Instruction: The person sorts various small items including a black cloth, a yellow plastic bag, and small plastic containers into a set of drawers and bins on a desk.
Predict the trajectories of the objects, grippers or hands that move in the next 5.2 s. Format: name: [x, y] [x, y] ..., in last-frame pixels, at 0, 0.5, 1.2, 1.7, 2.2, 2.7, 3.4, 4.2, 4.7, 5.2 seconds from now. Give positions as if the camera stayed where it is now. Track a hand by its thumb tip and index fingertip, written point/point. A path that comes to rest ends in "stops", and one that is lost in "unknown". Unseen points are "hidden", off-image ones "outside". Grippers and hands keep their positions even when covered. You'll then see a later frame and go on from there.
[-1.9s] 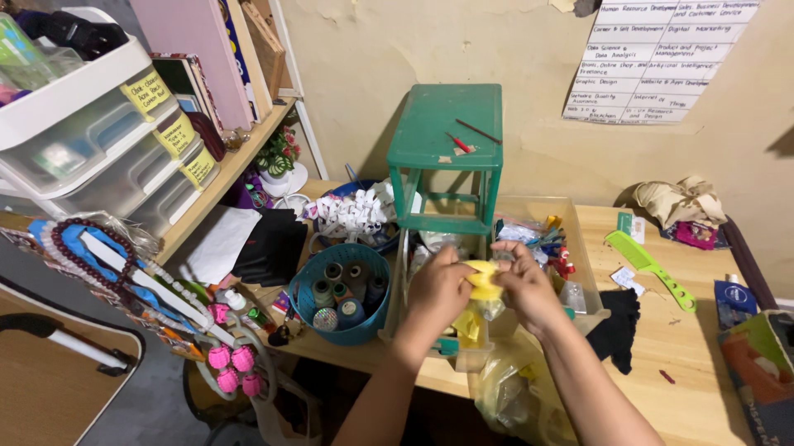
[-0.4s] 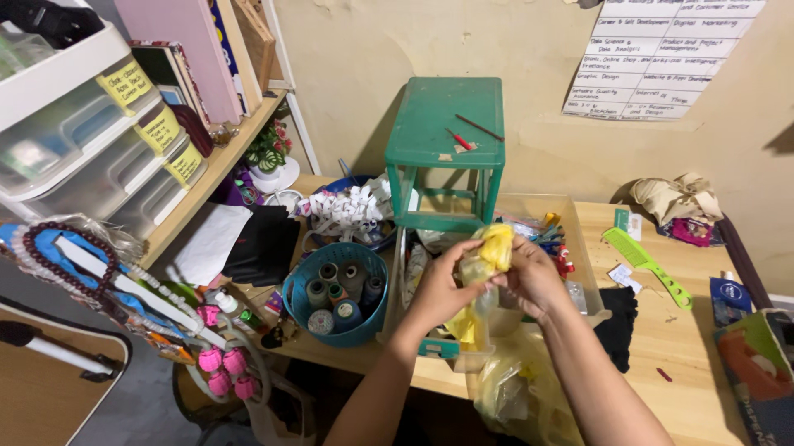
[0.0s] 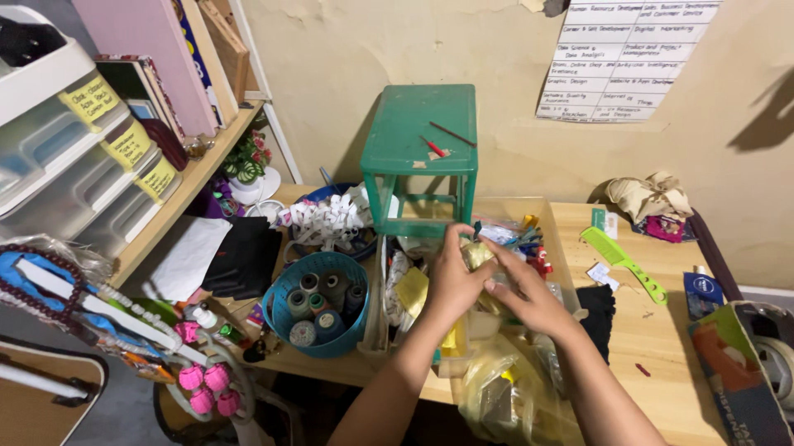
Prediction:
small yellow plastic bundle: [476, 258] [527, 204] [492, 224] [501, 178] stops
translucent drawer with green handle: [527, 248] [527, 248] [527, 248] [502, 252] [506, 202] [510, 207] stops
large yellow plastic bag: [511, 390] [511, 390] [511, 390] [511, 390] [511, 390] [511, 390] [550, 389] outside outside outside
left hand: [492, 259]/[470, 232] [474, 237]/[467, 235] [482, 255]/[471, 242] [466, 249]/[457, 239] [457, 242]/[449, 236] [508, 301]/[508, 277] [534, 264]/[538, 255] [667, 419]/[695, 419] outside outside
right hand: [498, 288]/[485, 238] [529, 217]/[538, 192] [502, 233]/[496, 230] [507, 327]/[513, 302] [506, 246]/[503, 224] [549, 313]/[556, 297] [594, 357]/[599, 336] outside outside outside

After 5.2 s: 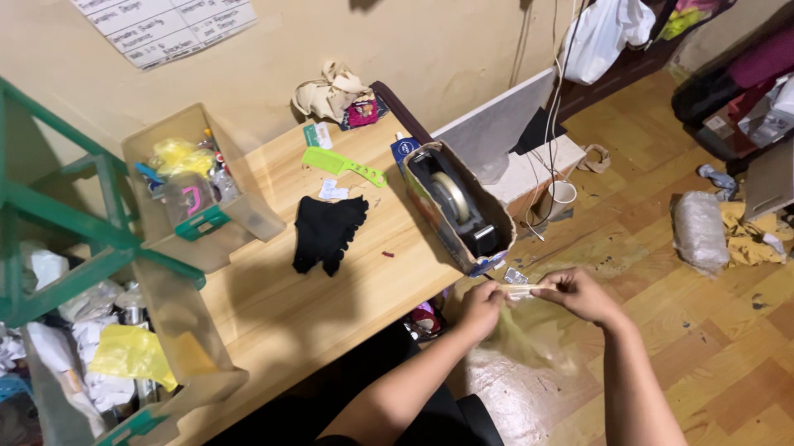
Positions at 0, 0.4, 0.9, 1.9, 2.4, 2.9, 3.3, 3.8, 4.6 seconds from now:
large yellow plastic bag: [531, 328] [528, 336] [518, 305] [501, 300] [513, 295] [511, 284] [527, 320] [498, 336] [495, 314]
left hand: [503, 289]/[508, 296] [487, 282]/[496, 284] [487, 270]/[470, 256] [489, 261]/[478, 265] [486, 258]/[473, 261] [516, 326]/[507, 305] [505, 283]/[498, 281] [488, 277]/[488, 280] [463, 275]/[473, 272]
right hand: [537, 292]/[538, 292] [522, 264]/[522, 262] [515, 264]/[511, 261] [493, 213]/[490, 214] [517, 217]/[510, 216] [523, 235]/[527, 223] [536, 268]/[538, 252] [523, 291]/[519, 283] [524, 254]/[514, 250]

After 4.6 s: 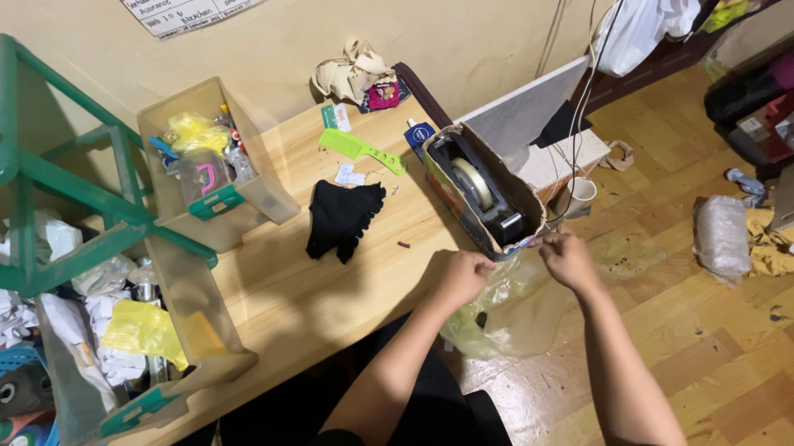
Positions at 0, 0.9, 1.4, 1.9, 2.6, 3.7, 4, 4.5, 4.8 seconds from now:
large yellow plastic bag: [515, 310] [503, 310] [513, 295] [504, 299] [526, 306] [516, 295] [518, 307] [521, 294] [494, 290]
left hand: [482, 269]/[492, 266] [486, 264]/[493, 262] [481, 241]/[485, 245] [448, 217]/[442, 212] [523, 249]/[497, 227] [466, 260]/[458, 248] [450, 236]/[447, 228] [448, 229]/[440, 207] [471, 265]/[474, 245]
right hand: [545, 250]/[534, 245] [496, 224]/[541, 176] [511, 220]/[544, 194] [510, 243]/[540, 212] [540, 245]/[545, 246] [520, 210]/[515, 192] [522, 199]/[520, 192] [531, 191]/[527, 187] [591, 245]/[597, 238]

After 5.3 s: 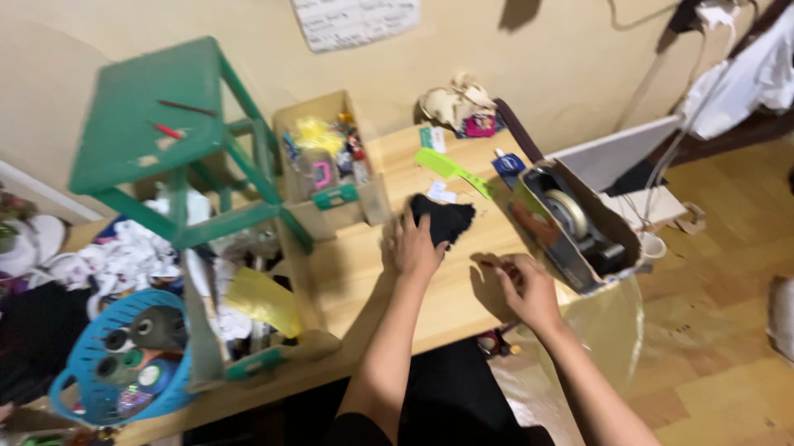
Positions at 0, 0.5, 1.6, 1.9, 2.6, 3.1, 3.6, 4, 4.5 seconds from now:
black cloth: [442, 221] [344, 244] [324, 251] [334, 247] [335, 266] [347, 258] stops
lime green comb: [450, 170] [450, 170] [450, 170] [450, 170] [449, 147] [397, 197] [568, 71] outside outside
small white packet: [442, 193] [438, 192] [353, 142] hidden hidden hidden hidden hidden hidden
left hand: [441, 241]/[426, 216] [373, 262]/[361, 239] [369, 244]/[336, 210] [380, 250]/[352, 221] [393, 237]/[375, 222] [405, 197]/[424, 211] [503, 117]/[508, 111] [557, 34]/[555, 11] outside
right hand: [500, 272]/[503, 262] [446, 192]/[432, 175] [346, 148]/[353, 136] [426, 139]/[436, 138] [461, 179]/[465, 178] [425, 234]/[424, 253] [623, 112]/[621, 113] outside outside

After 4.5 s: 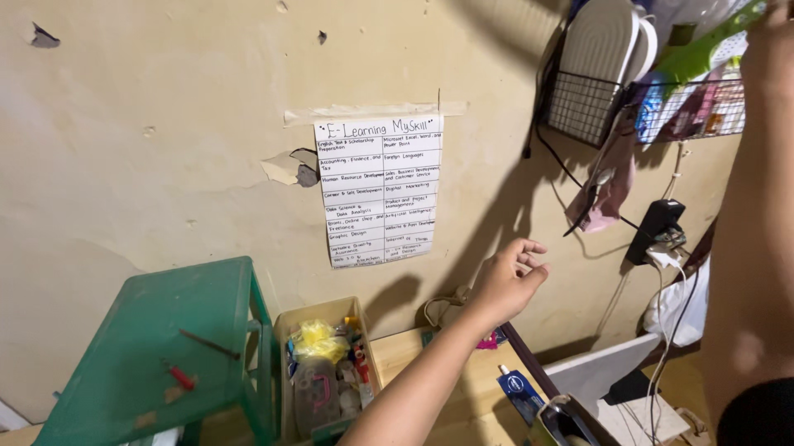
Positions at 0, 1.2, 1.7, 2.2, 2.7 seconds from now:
lime green comb: [707, 47] [734, 44] hidden hidden hidden
left hand: [547, 269]/[542, 252] [532, 267]/[529, 252] [442, 361]/[438, 349] [419, 403]/[414, 390] outside/[393, 439]
right hand: [753, 26]/[752, 22] [749, 48]/[762, 37] [466, 314]/[466, 311] [426, 364]/[447, 348] [435, 363]/[435, 360]

